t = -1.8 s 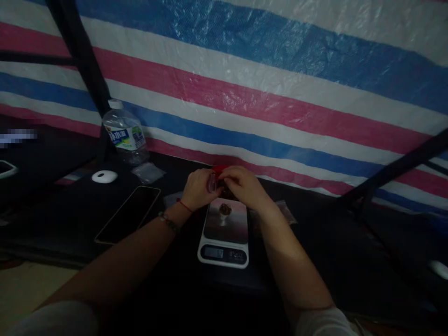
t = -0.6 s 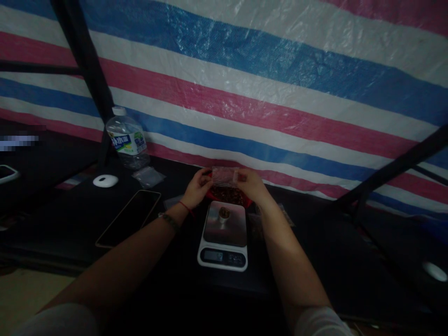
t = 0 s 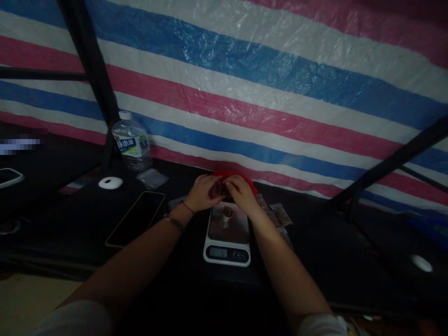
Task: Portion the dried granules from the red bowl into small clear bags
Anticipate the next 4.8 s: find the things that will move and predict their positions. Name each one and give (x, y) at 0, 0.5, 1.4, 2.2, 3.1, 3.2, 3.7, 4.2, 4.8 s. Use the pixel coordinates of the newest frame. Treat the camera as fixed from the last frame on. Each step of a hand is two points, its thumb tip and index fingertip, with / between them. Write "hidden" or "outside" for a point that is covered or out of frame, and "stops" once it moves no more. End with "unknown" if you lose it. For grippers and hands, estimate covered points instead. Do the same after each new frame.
small clear plastic bag: (216, 189) (217, 192) (224, 200) (221, 197) (201, 178) (204, 179) (214, 187) (205, 179) (208, 181)
small clear measuring cup: (227, 215) (230, 213) (236, 199) (236, 196) (230, 213) stops
left hand: (223, 196)/(224, 177) (226, 202)/(227, 184) (232, 208)/(230, 195) (230, 204)/(227, 193) (210, 177)/(204, 171) (214, 182)/(207, 172) (222, 194)/(220, 177) (212, 182)/(208, 174) (212, 185)/(211, 175)
right hand: (227, 183)/(222, 185) (228, 224)/(226, 210) (232, 205)/(234, 195) (235, 202)/(236, 186) (230, 216)/(227, 193) (235, 202)/(231, 189) (219, 184)/(220, 195) (228, 192)/(220, 188) (224, 197)/(217, 194)

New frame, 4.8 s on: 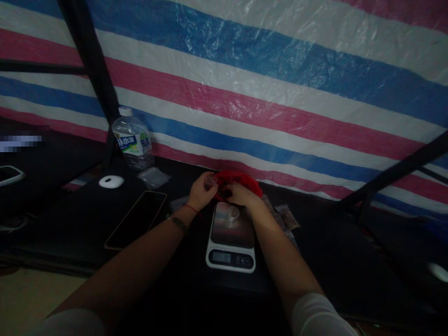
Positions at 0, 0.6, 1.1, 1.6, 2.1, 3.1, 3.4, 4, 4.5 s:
small clear plastic bag: (211, 181) (213, 185) (218, 200) hidden hidden hidden hidden hidden hidden
small clear measuring cup: (233, 215) (233, 215) (233, 215) (232, 214) (223, 191) stops
left hand: (215, 186)/(215, 175) (216, 192)/(219, 177) (221, 206)/(226, 202) (232, 225)/(234, 211) (226, 194)/(226, 190) stops
right hand: (228, 198)/(220, 195) (226, 199)/(222, 191) (230, 200)/(227, 192) (231, 197)/(228, 196) (232, 192)/(229, 192) (235, 192)/(230, 190) (236, 185)/(230, 183) (228, 187)/(223, 183) (229, 180)/(223, 181)

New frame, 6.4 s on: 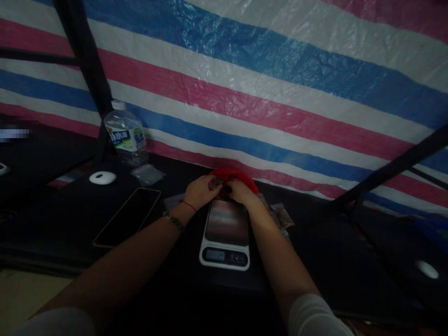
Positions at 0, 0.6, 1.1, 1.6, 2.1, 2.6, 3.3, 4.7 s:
left hand: (220, 186)/(217, 180) (221, 187)/(219, 181) (221, 188)/(219, 182) (221, 188)/(220, 182) (222, 190)/(220, 185) (224, 192)/(220, 190) (224, 191)/(221, 187) (221, 186)/(217, 178)
right hand: (228, 194)/(222, 189) (229, 190)/(225, 191) (223, 194)/(220, 188) (228, 195)/(225, 193) (231, 190)/(226, 188) (223, 187)/(218, 187) (222, 184)/(219, 181) (234, 176)/(224, 173)

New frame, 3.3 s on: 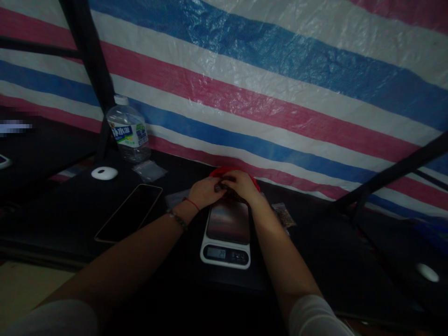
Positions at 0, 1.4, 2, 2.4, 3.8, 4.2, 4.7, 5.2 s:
left hand: (226, 189)/(223, 185) (223, 185)/(219, 176) (221, 183)/(215, 174) (221, 183)/(215, 174) (223, 188)/(222, 181) (226, 189)/(223, 184) (226, 190)/(224, 182) (224, 189)/(224, 176)
right hand: (224, 182)/(221, 179) (237, 175)/(226, 171) (221, 192)/(217, 188) (235, 193)/(231, 189) (235, 180)/(229, 177) (227, 184)/(220, 179) (226, 181)/(221, 178) (234, 175)/(226, 172)

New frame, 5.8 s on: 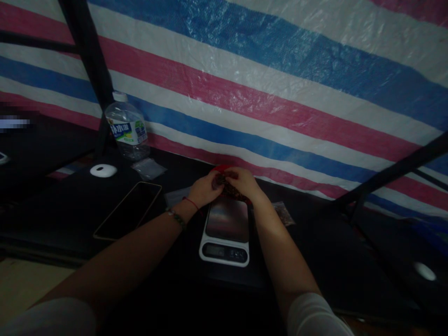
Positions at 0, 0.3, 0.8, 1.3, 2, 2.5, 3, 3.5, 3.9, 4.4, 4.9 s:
small clear measuring cup: (219, 180) (219, 179) (217, 177) (219, 181) (220, 183) (219, 182) (221, 181) (221, 181) (222, 178) (233, 186) (227, 212)
left hand: (223, 186)/(221, 174) (222, 185)/(220, 173) (220, 184)/(217, 172) (222, 186)/(221, 177) (225, 188)/(224, 179) (223, 186)/(224, 176) (224, 187)/(224, 175) (224, 186)/(225, 177) (222, 186)/(223, 171) (216, 183)/(215, 165) (217, 182)/(214, 165)
right hand: (228, 178)/(223, 173) (233, 172)/(229, 173) (229, 188)/(224, 187) (230, 176)/(227, 174) (227, 178)/(219, 177) (225, 179)/(217, 178) (227, 173)/(222, 174) (226, 176)/(221, 176) (222, 183)/(219, 166) (231, 194)/(221, 177) (227, 196)/(220, 186)

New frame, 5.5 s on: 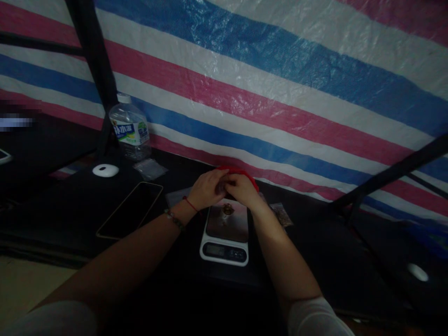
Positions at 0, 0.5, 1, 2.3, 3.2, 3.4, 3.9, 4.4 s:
small clear plastic bag: (221, 187) (222, 184) (217, 181) (213, 181) (226, 198) (226, 199) (226, 197) (222, 191)
small clear measuring cup: (227, 213) (227, 213) (227, 213) (233, 210) (240, 196) (240, 198) (238, 193) (240, 194)
left hand: (225, 189)/(228, 172) (226, 193)/(226, 171) (225, 187)/(221, 174) (221, 185)/(219, 179) (233, 206)/(233, 190) (233, 208)/(234, 191) (233, 206)/(236, 188) (229, 199)/(231, 182)
right hand: (227, 186)/(219, 187) (227, 182)/(221, 179) (232, 227)/(230, 227) (228, 221)/(227, 203) (237, 204)/(239, 191) (237, 204)/(236, 195) (240, 201)/(243, 184) (239, 201)/(243, 184)

